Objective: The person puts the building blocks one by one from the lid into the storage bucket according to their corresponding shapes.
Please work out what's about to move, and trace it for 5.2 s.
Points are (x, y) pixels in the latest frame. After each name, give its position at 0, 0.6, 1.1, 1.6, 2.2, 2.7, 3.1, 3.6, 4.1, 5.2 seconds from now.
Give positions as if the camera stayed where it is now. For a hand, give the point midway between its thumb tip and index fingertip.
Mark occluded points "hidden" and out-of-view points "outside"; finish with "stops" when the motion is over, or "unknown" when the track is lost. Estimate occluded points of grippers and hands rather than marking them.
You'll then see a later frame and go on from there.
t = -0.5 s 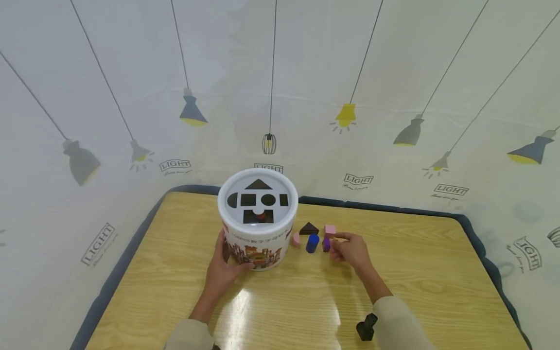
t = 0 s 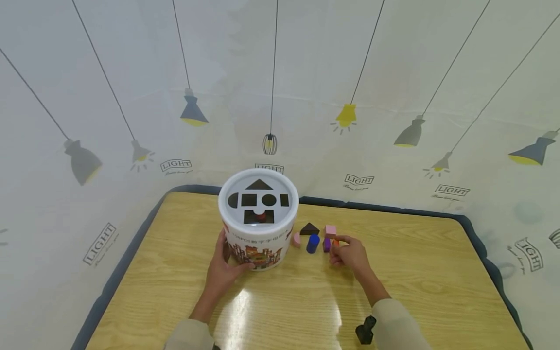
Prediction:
orange rectangular block: (336, 245) (336, 245) (337, 242) (336, 232) (330, 223) (328, 217) (321, 211) (311, 206) (305, 202) (293, 193)
right hand: (331, 238) (332, 241) (333, 238) (332, 229) (325, 219) (323, 214) (315, 210) (307, 204) (301, 200) (288, 193)

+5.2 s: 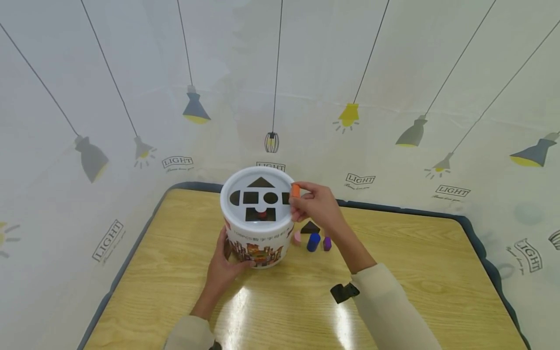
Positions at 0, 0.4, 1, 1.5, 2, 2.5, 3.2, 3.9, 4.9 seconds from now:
right hand: (290, 191) (287, 191) (284, 192) (283, 193) (283, 194) (289, 191) (314, 199) (318, 215) (323, 232)

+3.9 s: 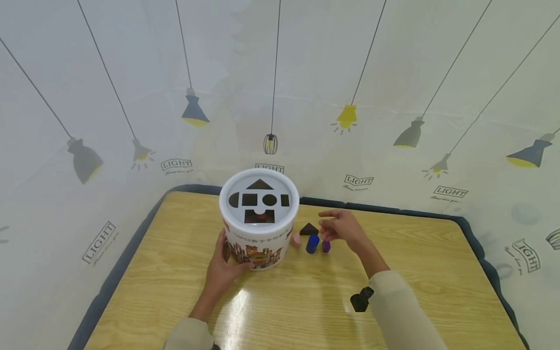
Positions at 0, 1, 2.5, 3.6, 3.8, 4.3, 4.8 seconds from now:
purple rectangular block: (326, 246) (326, 244) (328, 236) (321, 216) (320, 212) (318, 205) (309, 194)
right hand: (317, 216) (322, 234) (324, 233) (316, 214) (314, 211) (312, 205) (304, 193)

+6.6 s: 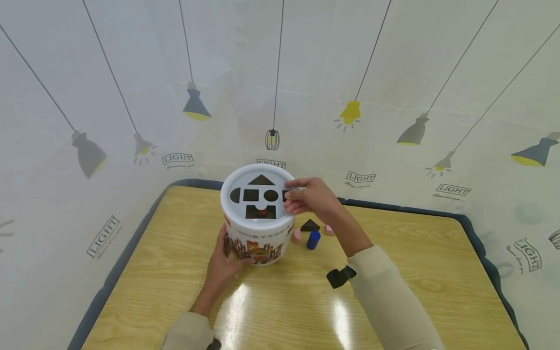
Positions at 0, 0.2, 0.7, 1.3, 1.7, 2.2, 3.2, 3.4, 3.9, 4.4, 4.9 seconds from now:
blue cylinder block: (313, 240) (313, 240) (313, 240) (313, 240) (313, 240) (313, 240) (314, 238) (314, 237) (315, 229) (315, 222) (314, 214)
right hand: (285, 189) (284, 189) (292, 189) (309, 197) (310, 208) (311, 222) (310, 233) (311, 232) (312, 223) (310, 218) (309, 211)

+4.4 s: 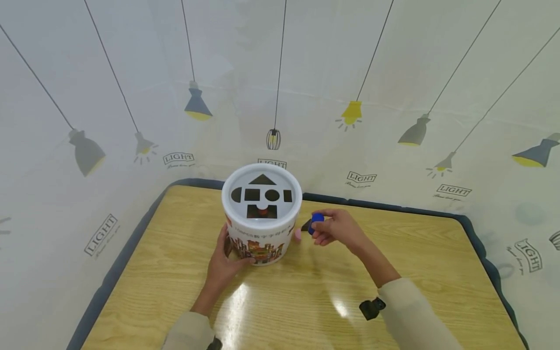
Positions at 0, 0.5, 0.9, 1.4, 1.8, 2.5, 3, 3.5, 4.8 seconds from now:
blue cylinder block: (316, 222) (316, 214) (312, 205) (307, 195) (296, 192) (278, 187) (272, 189) hidden hidden
right hand: (311, 218) (310, 211) (306, 202) (299, 194) (291, 189) (273, 184) (270, 182) (270, 184) (300, 187)

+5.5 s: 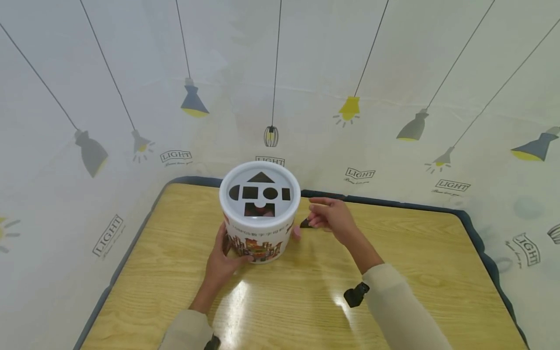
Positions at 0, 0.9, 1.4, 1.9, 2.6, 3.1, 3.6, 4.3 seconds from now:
pink semicircle block: (296, 232) (296, 232) (296, 232) (296, 232) (296, 232) (301, 226) (303, 218) (306, 210)
right hand: (308, 202) (301, 222) (296, 225) (294, 227) (295, 227) (299, 223) (299, 214) (303, 207)

